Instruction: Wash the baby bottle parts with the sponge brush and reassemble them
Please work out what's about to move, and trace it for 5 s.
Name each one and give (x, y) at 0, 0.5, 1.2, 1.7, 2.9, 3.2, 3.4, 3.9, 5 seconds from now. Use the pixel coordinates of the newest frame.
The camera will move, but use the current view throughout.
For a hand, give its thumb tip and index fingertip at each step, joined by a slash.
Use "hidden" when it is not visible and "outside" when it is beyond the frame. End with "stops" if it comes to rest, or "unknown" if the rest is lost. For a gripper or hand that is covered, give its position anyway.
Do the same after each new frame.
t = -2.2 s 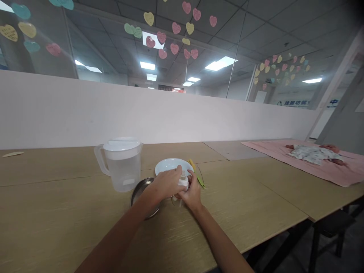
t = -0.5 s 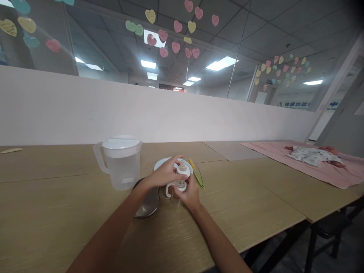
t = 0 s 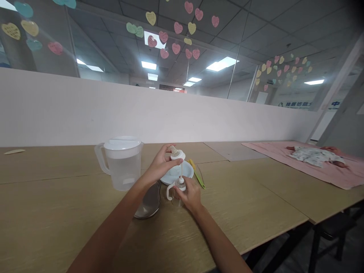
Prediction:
white bottle collar ring: (178, 155) (182, 155) (167, 144) (170, 147) (175, 153) (180, 158) (181, 159) (179, 163) (192, 177)
clear silicone nipple: (175, 151) (178, 152) (162, 142) (165, 144) (171, 149) (176, 154) (178, 156) (176, 159) (189, 173)
bottle straw with white weight: (181, 171) (184, 167) (203, 149) (192, 167) hidden hidden hidden hidden hidden
left hand: (183, 160)/(177, 146) (189, 159)/(180, 146) (173, 148)/(168, 141) (176, 150)/(172, 143) (182, 156)/(178, 149) (186, 162)/(183, 154) (185, 164)/(183, 156) (182, 168)/(181, 160) (191, 172)/(193, 175)
right hand: (175, 187)/(179, 178) (179, 191)/(181, 175) (195, 159)/(193, 158) (190, 167)/(192, 165) (184, 174)/(185, 175) (185, 175)/(185, 176) (186, 175)/(185, 177) (185, 168)/(184, 171) (198, 172)/(185, 170)

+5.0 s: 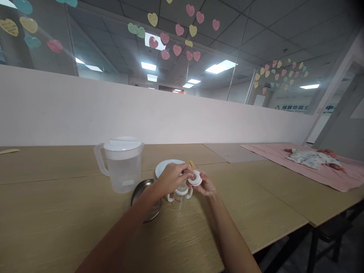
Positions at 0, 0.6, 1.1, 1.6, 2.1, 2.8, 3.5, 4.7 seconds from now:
white bottle collar ring: (195, 179) (203, 163) (186, 177) (182, 185) (180, 178) stops
clear silicone nipple: (192, 175) (175, 162) (172, 177) stops
translucent plastic pitcher: (123, 165) (123, 165) (123, 165) (123, 165) (122, 166) (138, 156) (143, 153) (143, 167)
left hand: (194, 174)/(195, 177) (178, 164)/(180, 162) (164, 177)/(171, 177) (125, 140)/(122, 136) (136, 153)/(107, 139) (156, 160)/(150, 136) (161, 162)/(162, 141) (167, 172)/(166, 142)
right hand: (200, 174)/(187, 172) (206, 164)/(201, 159) (183, 178)/(184, 174) (184, 179)/(183, 182) (185, 177)/(183, 179) (191, 171)/(189, 171) (194, 170)/(191, 173) (194, 169)/(192, 174)

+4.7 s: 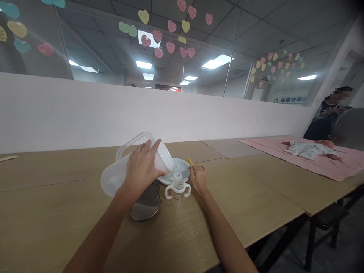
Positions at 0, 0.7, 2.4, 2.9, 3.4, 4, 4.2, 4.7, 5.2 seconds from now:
translucent plastic pitcher: (137, 168) (132, 156) (120, 166) stops
yellow sponge brush with green handle: (192, 163) (192, 163) (192, 163) (193, 167) (192, 166) (193, 166) (193, 166) (195, 163) (198, 153)
left hand: (162, 172)/(160, 142) (146, 152)/(126, 129) (129, 156)/(88, 135) (172, 168)/(174, 161) (179, 173)/(175, 175) (176, 174)/(172, 171) (177, 172)/(172, 173) (170, 162)/(171, 159) (170, 154)/(173, 155)
right hand: (191, 167)/(189, 172) (191, 167)/(189, 171) (193, 167)/(190, 169) (197, 176)/(195, 175) (197, 177)/(194, 175) (195, 177)/(193, 173) (195, 176)/(193, 173) (198, 175)/(196, 170) (201, 170)/(199, 162)

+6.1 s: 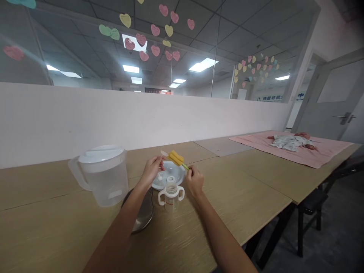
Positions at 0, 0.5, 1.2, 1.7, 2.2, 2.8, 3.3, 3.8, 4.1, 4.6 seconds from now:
bottle straw with white weight: (162, 164) (164, 169) (167, 164) (160, 157) (162, 161) (144, 180) (141, 198) (137, 207) (136, 202) (134, 196)
yellow sponge brush with green handle: (180, 162) (184, 159) (188, 160) (175, 169) (177, 169) (176, 168) (177, 168) (180, 165) (182, 162) (180, 162)
left hand: (165, 156)/(167, 160) (169, 160)/(170, 160) (167, 155)/(171, 155) (161, 152)/(164, 150) (160, 151)/(162, 151) (150, 171)/(151, 169) (146, 193)/(147, 192) (147, 191)/(147, 190) (163, 183)/(165, 185) (166, 179)/(165, 172)
right hand: (192, 171)/(187, 170) (196, 169)/(193, 165) (196, 170)/(191, 169) (189, 174)/(184, 172) (191, 173)/(186, 172) (191, 173)/(186, 172) (192, 173)/(187, 173) (193, 172)/(188, 170) stops

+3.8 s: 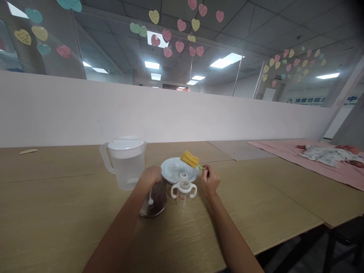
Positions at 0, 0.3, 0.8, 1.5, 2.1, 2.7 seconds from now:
bottle straw with white weight: (151, 193) (150, 189) (149, 183) stops
clear plastic bottle cap: (173, 171) (174, 170) (175, 170) (177, 170) (177, 159) (173, 153)
left hand: (161, 181)/(162, 180) (177, 176)/(178, 178) (180, 173)/(178, 166) (181, 171)/(178, 169) (178, 159)/(184, 151) (178, 157)/(174, 139)

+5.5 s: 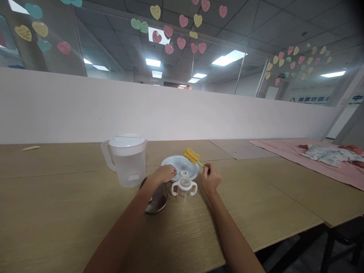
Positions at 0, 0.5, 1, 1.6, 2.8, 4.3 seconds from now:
clear silicone nipple: hidden hidden (176, 172) (184, 161) (178, 158) (158, 195)
yellow sponge brush with green handle: (195, 159) (194, 157) (194, 158) (194, 161) (197, 160) (191, 169)
left hand: (176, 173)/(178, 174) (176, 174)/(175, 174) (176, 174)/(177, 173) (182, 161)/(183, 157) (178, 153)/(172, 157) (166, 182)/(165, 182)

